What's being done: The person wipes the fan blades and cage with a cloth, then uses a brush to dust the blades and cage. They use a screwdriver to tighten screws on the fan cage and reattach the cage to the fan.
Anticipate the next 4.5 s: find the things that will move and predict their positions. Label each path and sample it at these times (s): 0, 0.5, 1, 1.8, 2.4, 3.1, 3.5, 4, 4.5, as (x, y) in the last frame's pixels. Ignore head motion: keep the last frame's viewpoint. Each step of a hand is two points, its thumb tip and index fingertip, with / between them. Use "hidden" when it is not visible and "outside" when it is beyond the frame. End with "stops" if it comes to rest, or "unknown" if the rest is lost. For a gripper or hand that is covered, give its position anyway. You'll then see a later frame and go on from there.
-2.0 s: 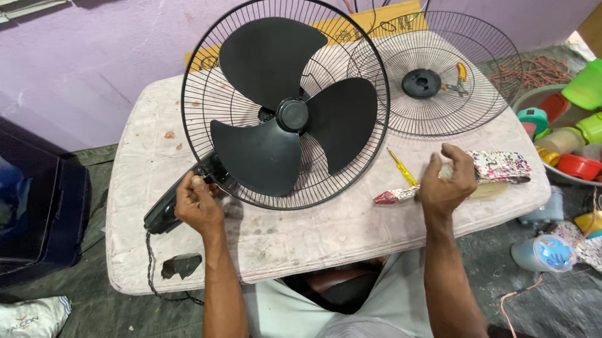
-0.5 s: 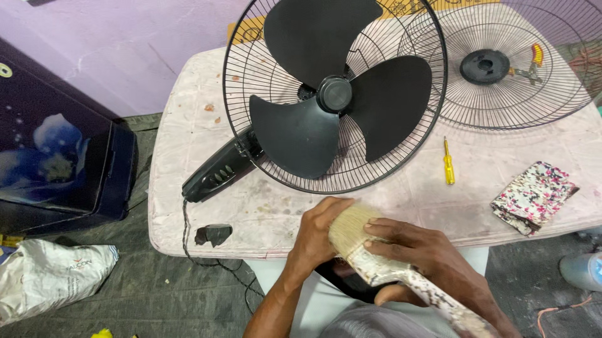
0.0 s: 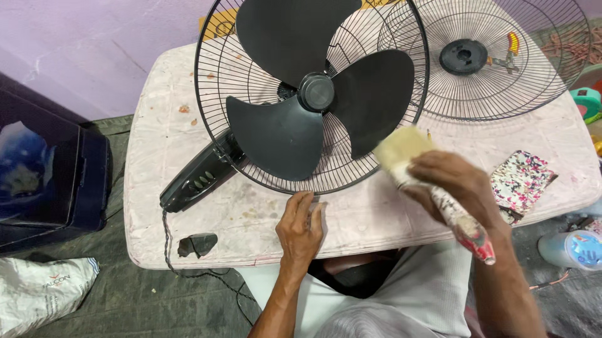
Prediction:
paintbrush with red and white handle: (423, 183) (415, 197) (432, 180) (461, 62) (460, 43) outside (228, 46) (276, 15) (255, 121)
black three-blade fan propeller: (316, 92) (316, 92) (316, 92) (315, 89) (305, 90) stops
right hand: (403, 188)/(408, 170) (392, 205)/(389, 188) (411, 194)/(408, 182) (429, 59)/(455, 70) (425, 43)/(472, 54) (307, 8)/outside (215, 78)/(205, 45) (247, 27)/(249, 4) (239, 139)/(230, 125)

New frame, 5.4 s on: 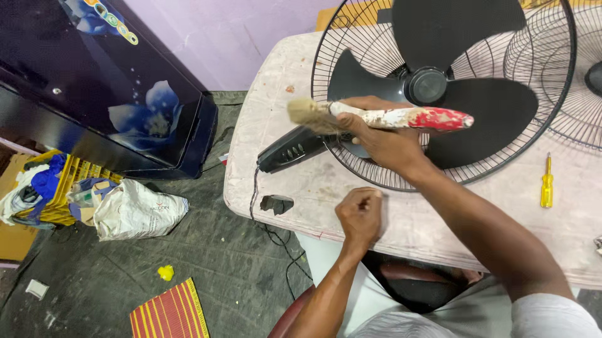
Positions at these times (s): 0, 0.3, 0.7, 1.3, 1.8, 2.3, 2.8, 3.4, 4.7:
paintbrush with red and white handle: (362, 117) (426, 175) (426, 185) (504, 189) (418, 192) (527, 182) (579, 163) outside outside
left hand: (376, 193)/(376, 193) (349, 196)/(334, 179) (356, 196)/(349, 175) (362, 194)/(352, 175) (362, 196)/(360, 180) (363, 192)/(351, 173) stops
right hand: (341, 122)/(340, 110) (402, 172)/(402, 168) (395, 190)/(407, 181) (475, 192)/(495, 180) (396, 202)/(395, 181) (499, 181)/(520, 162) (542, 156)/(563, 144) (573, 139)/(597, 132) (551, 12)/outside

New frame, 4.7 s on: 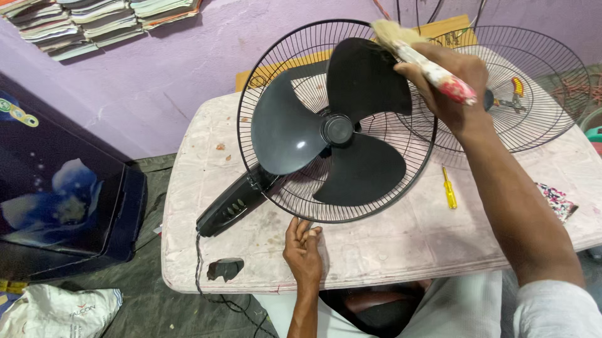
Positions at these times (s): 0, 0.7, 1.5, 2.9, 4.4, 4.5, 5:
paintbrush with red and white handle: (417, 59) (472, 181) (279, 156) (434, 107) (349, 233) (321, 222) (325, 193)
right hand: (401, 71)/(414, 53) (472, 177)/(465, 168) (255, 155)/(262, 151) (416, 113)/(429, 97) (336, 245)/(335, 223) (308, 232)/(308, 212) (312, 192)/(308, 182)

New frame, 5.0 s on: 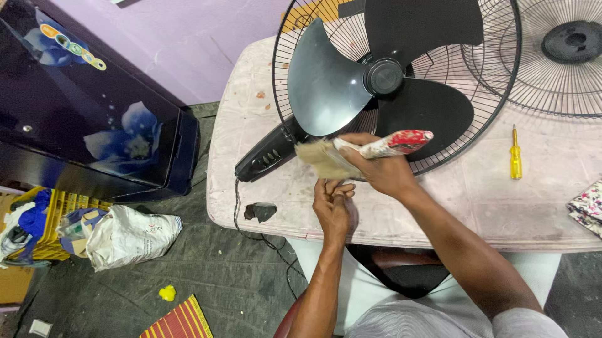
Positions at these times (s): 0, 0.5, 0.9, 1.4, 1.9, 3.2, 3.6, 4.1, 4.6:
paintbrush with red and white handle: (357, 153) outside outside outside outside stops
yellow screwdriver: (515, 155) (515, 155) (515, 155) (515, 155) (514, 149) (473, 130) (409, 153) (337, 148) (316, 130)
right hand: (343, 152)/(340, 140) outside (576, 190)/outside (581, 215)/(577, 166) (506, 160)/(522, 153) (474, 134)/(477, 112) (409, 155)/(414, 143) (335, 150)/(343, 141) (315, 127)/(322, 120)

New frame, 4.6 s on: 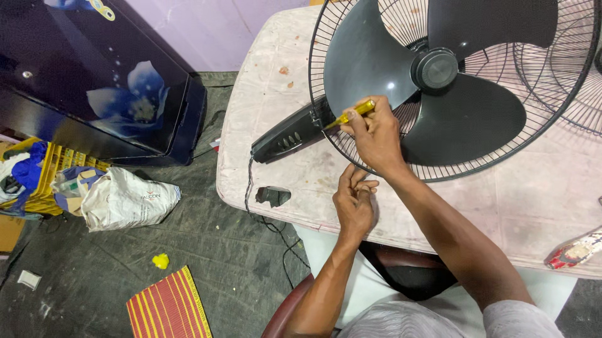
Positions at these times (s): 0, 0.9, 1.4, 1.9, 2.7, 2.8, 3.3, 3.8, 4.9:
yellow screwdriver: (351, 115) (549, 100) outside outside (313, 119) (309, 115) outside outside (335, 50)
right hand: (350, 110)/(357, 104) (557, 120)/(560, 96) outside outside (342, 139)/(327, 137) (335, 127)/(316, 124) outside outside (338, 59)/(330, 47)

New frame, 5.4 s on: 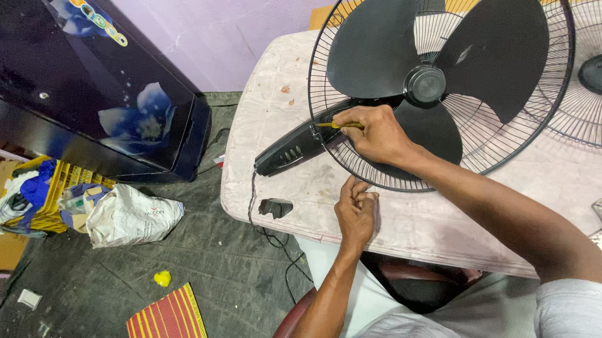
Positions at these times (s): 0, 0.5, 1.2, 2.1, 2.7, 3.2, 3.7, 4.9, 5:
yellow screwdriver: (339, 125) (340, 152) (356, 155) (495, 172) (564, 55) outside (589, 194) (557, 198) (557, 198)
round wire front fan grille: (592, 74) (592, 74) (592, 74) (592, 74) (592, 74) (592, 74) (592, 74) outside outside
right hand: (347, 128)/(337, 121) (350, 152)/(339, 146) (371, 159)/(359, 155) (537, 172)/(496, 168) (599, 73)/outside outside (592, 197)/(597, 191) outside outside

